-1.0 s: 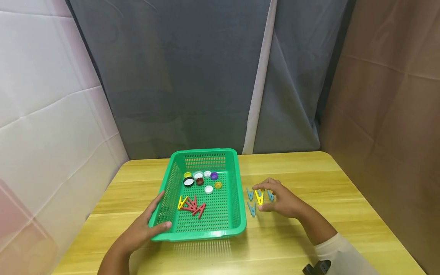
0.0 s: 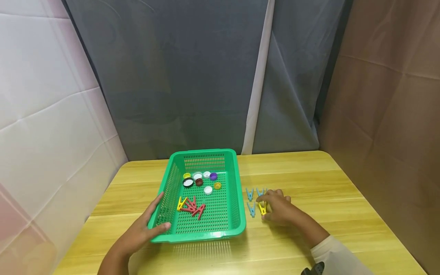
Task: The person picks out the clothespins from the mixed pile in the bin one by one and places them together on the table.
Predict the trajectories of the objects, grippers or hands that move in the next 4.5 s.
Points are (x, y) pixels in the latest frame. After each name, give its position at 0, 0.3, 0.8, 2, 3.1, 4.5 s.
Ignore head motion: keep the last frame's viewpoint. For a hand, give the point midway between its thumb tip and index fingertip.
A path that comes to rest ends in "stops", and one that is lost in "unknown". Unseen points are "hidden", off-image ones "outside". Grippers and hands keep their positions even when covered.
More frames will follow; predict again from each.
right hand: (249, 210) (248, 211) (249, 212) (249, 205) (223, 171) (169, 167)

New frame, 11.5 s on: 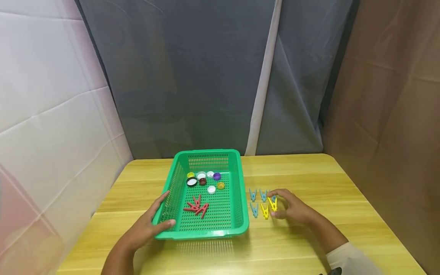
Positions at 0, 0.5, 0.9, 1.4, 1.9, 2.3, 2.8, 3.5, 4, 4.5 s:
right hand: (259, 205) (262, 207) (262, 210) (261, 211) (261, 211) (262, 205) (257, 191) (233, 182) (202, 190) (189, 213)

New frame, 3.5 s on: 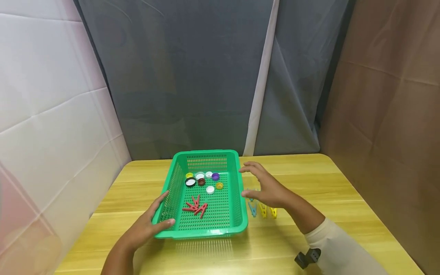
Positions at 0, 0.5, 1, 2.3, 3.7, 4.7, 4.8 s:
red clothespin: (201, 210) (201, 210) (201, 210) (200, 213) (198, 199) (194, 191) (194, 192)
right hand: (232, 182) (202, 190) (189, 213) (193, 221) (185, 201) (185, 188) (185, 187)

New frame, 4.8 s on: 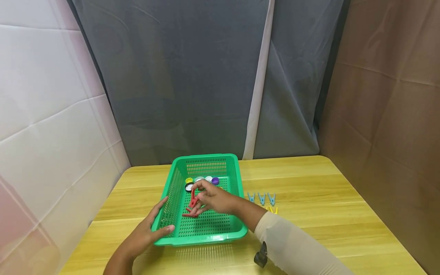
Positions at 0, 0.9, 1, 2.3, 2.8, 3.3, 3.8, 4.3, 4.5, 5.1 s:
red clothespin: (193, 196) (200, 197) (199, 196) (248, 199) (262, 203) (257, 219) (255, 229) stops
right hand: (184, 192) (185, 199) (185, 199) (232, 197) (247, 202) (245, 218) (241, 229) stops

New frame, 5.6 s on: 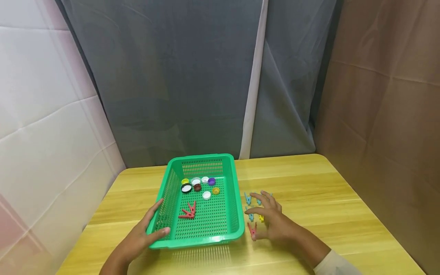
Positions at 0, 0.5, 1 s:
right hand: (239, 225) (236, 212) (211, 203)

